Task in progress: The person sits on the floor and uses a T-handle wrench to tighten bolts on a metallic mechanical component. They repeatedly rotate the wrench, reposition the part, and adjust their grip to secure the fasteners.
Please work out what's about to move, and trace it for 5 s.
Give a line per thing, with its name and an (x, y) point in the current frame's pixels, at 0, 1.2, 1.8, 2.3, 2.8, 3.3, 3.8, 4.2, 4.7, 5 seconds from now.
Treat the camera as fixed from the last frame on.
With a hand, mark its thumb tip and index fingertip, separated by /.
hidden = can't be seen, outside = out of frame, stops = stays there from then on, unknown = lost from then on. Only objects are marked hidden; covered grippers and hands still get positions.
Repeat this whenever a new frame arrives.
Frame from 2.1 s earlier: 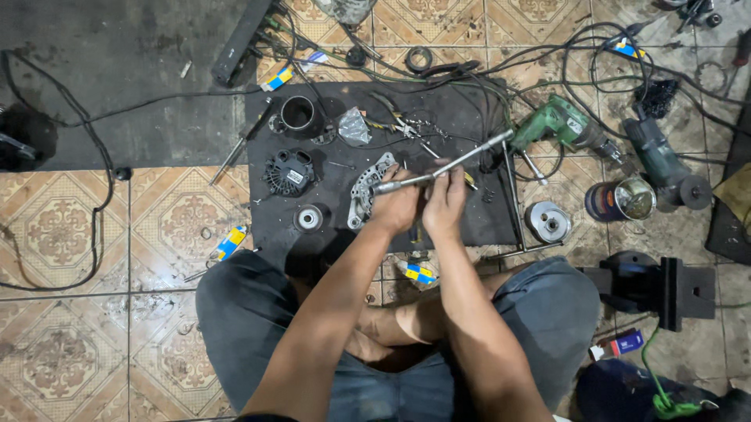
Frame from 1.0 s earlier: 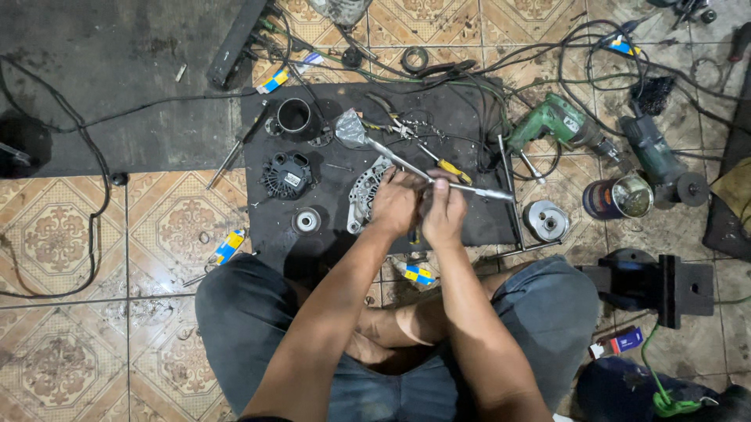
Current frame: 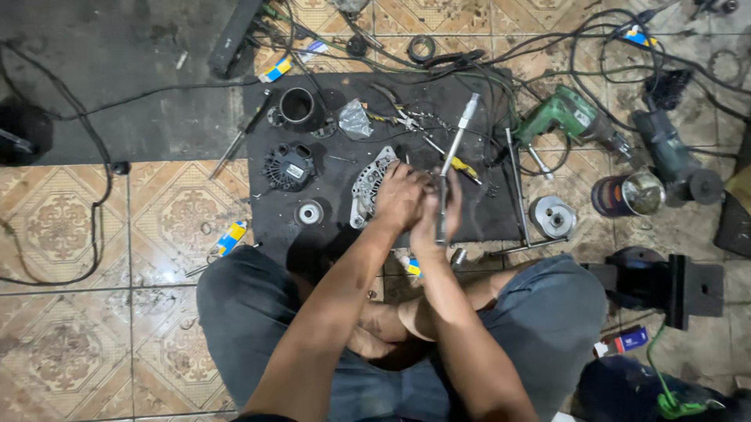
Y-shaped three-way socket wrench: (444, 176) (425, 182) (415, 167) (427, 193) (422, 180) (427, 182) (410, 174) (412, 171) (365, 186) (315, 152)
right hand: (431, 190)/(449, 170) (438, 144)/(422, 171) (413, 178)/(450, 162) (458, 160)/(439, 168) (439, 143)/(434, 164) (440, 143)/(430, 167) (438, 140)/(426, 152) (459, 162)/(441, 155) (405, 166)/(406, 163) (453, 167)/(450, 163)

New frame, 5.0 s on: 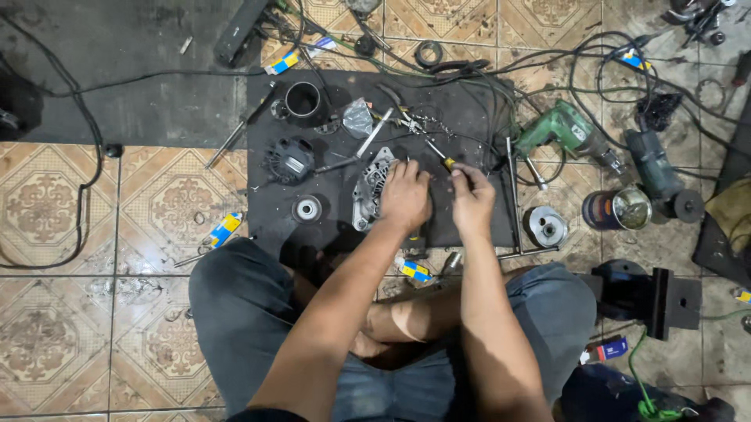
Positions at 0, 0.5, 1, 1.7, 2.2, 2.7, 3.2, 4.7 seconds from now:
Y-shaped three-way socket wrench: (358, 157) (358, 157) (318, 94) (591, 121) (738, 230) outside (730, 230) (408, 259)
silver alternator: (375, 189) (376, 189) (379, 190) (377, 182) (370, 181) (362, 177) (363, 177) (381, 188)
left hand: (427, 190)/(425, 181) (425, 191)/(423, 186) (428, 188)/(428, 178) (431, 180)/(427, 176) (419, 179)/(414, 178) (417, 176)/(415, 175) (410, 177)/(405, 175) (382, 241)/(378, 221)
right hand: (456, 171)/(454, 167) (437, 148)/(434, 142) (378, 136)/(383, 131) (509, 185)/(506, 181) (531, 216)/(528, 212) (528, 208)/(524, 206) (528, 208)/(524, 205) (416, 195)/(412, 187)

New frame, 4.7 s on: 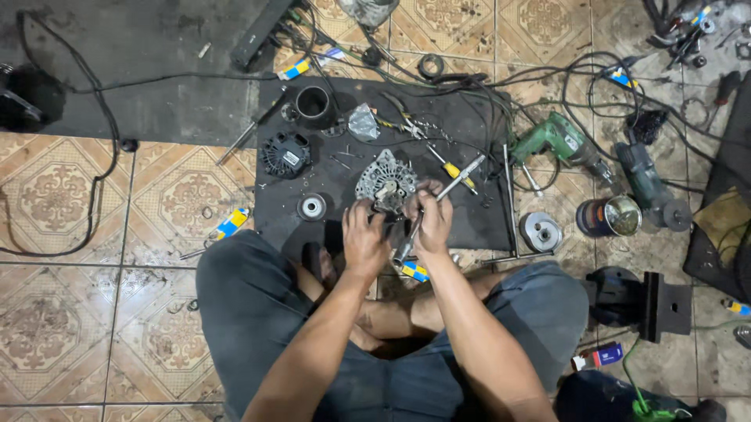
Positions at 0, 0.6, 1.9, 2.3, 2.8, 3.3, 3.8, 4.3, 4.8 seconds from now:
Y-shaped three-way socket wrench: (427, 207) (412, 206) (407, 203) (409, 206) (405, 203) (409, 216) (400, 206) (410, 214) (403, 202)
left hand: (386, 239)/(382, 218) (394, 225)/(387, 223) (402, 228)/(385, 222) (390, 219)/(386, 217) (388, 218)/(382, 217) (392, 225)/(384, 221) (385, 218)/(379, 220) (393, 226)/(385, 220) (389, 221)/(382, 223)
right hand: (420, 191)/(417, 184) (398, 201)/(388, 194) (412, 193)/(397, 219) (416, 204)/(404, 214) (393, 215)/(410, 195) (419, 193)/(399, 212) (386, 218)/(398, 199) (417, 193)/(399, 199) (401, 206)/(408, 188)

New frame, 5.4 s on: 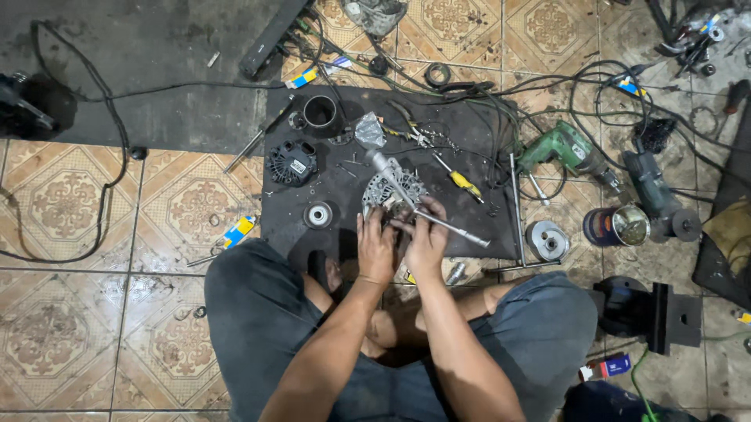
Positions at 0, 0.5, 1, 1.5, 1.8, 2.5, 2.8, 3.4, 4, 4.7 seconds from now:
Y-shaped three-way socket wrench: (417, 211) (413, 219) (407, 213) (463, 231) (486, 246) (474, 242) (468, 225) (451, 228) stops
long T-handle wrench: (518, 212) (518, 212) (518, 212) (518, 212) (518, 212) (518, 212) (518, 212) (512, 195) (563, 146) (518, 179)
left hand: (396, 231)/(391, 229) (399, 232)/(392, 229) (400, 229)/(394, 229) (403, 230)/(392, 229) (408, 230)/(396, 226) (407, 230)/(393, 230) (404, 230)/(395, 231) (411, 230)/(394, 232) stops
right hand: (424, 210)/(424, 198) (412, 204)/(396, 218) (402, 223)/(405, 207) (484, 206)/(454, 208) (502, 220)/(479, 224) (490, 220)/(468, 221) (474, 207)/(457, 218) (510, 204)/(517, 206) (548, 164)/(569, 152) (511, 194)/(525, 202)

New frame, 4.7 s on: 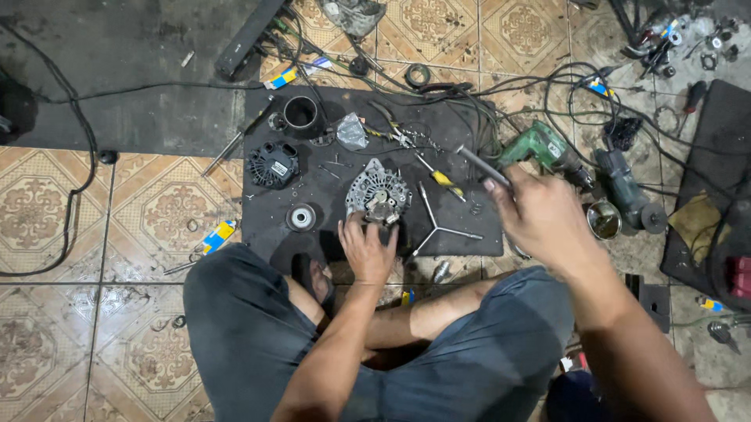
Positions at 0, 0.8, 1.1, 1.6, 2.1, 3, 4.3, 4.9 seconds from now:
long T-handle wrench: (499, 178) (472, 178) (473, 170) (478, 153) (453, 200) (445, 164) (442, 198) (426, 182)
left hand: (395, 227)/(378, 232) (393, 228)/(379, 231) (397, 224)/(384, 228) (335, 179)/(304, 167) (396, 233)/(356, 180) (406, 212)/(396, 214) (408, 215)/(400, 207) (407, 212)/(398, 209)
right hand: (493, 192)/(507, 200) (467, 187)/(482, 194) (465, 173)/(473, 193) (469, 171)/(483, 188) (417, 207)/(439, 195) (430, 186)/(453, 149) (421, 160)/(412, 208) (466, 186)/(429, 171)

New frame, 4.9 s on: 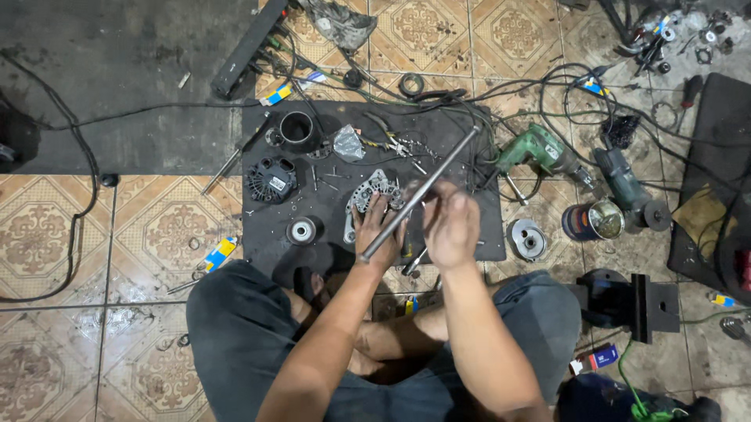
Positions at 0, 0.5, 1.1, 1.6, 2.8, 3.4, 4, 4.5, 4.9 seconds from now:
silver alternator: (374, 203) (375, 202) (373, 203) (374, 202) (363, 206) (366, 201) (364, 218) stops
long T-handle wrench: (420, 193) (442, 213) (431, 195) (502, 214) (402, 188) (397, 215) (375, 204) (392, 171) (386, 189)
left hand: (406, 221)/(396, 218) (405, 225)/(395, 219) (404, 225)/(399, 218) (402, 222)/(398, 217) (360, 219)/(349, 197) (389, 240)/(356, 189) (366, 232)/(355, 196) (375, 229)/(366, 217) (374, 221)/(368, 214)
right hand: (460, 195)/(422, 182) (465, 183)/(427, 228) (433, 179)/(410, 205) (510, 188)/(472, 226) (406, 202)/(384, 209) (377, 179)/(363, 208) (339, 178)/(355, 189) (389, 196)/(377, 164) (371, 174)/(368, 181)

